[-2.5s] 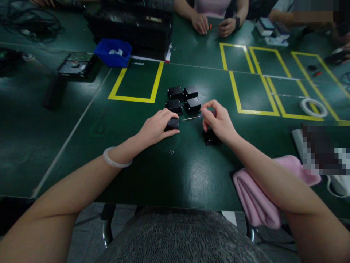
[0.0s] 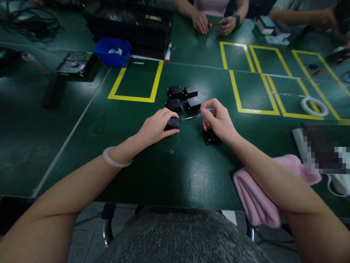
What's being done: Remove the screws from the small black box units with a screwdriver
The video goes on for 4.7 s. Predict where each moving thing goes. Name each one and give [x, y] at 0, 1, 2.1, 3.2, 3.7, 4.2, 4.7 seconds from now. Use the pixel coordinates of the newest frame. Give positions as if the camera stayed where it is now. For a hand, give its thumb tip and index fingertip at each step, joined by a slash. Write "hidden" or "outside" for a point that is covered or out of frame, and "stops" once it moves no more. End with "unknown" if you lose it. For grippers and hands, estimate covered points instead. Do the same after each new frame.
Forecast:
right hand: [198, 109]/[203, 111] [198, 110]/[204, 110] [197, 107]/[203, 112] [202, 103]/[203, 111] stops

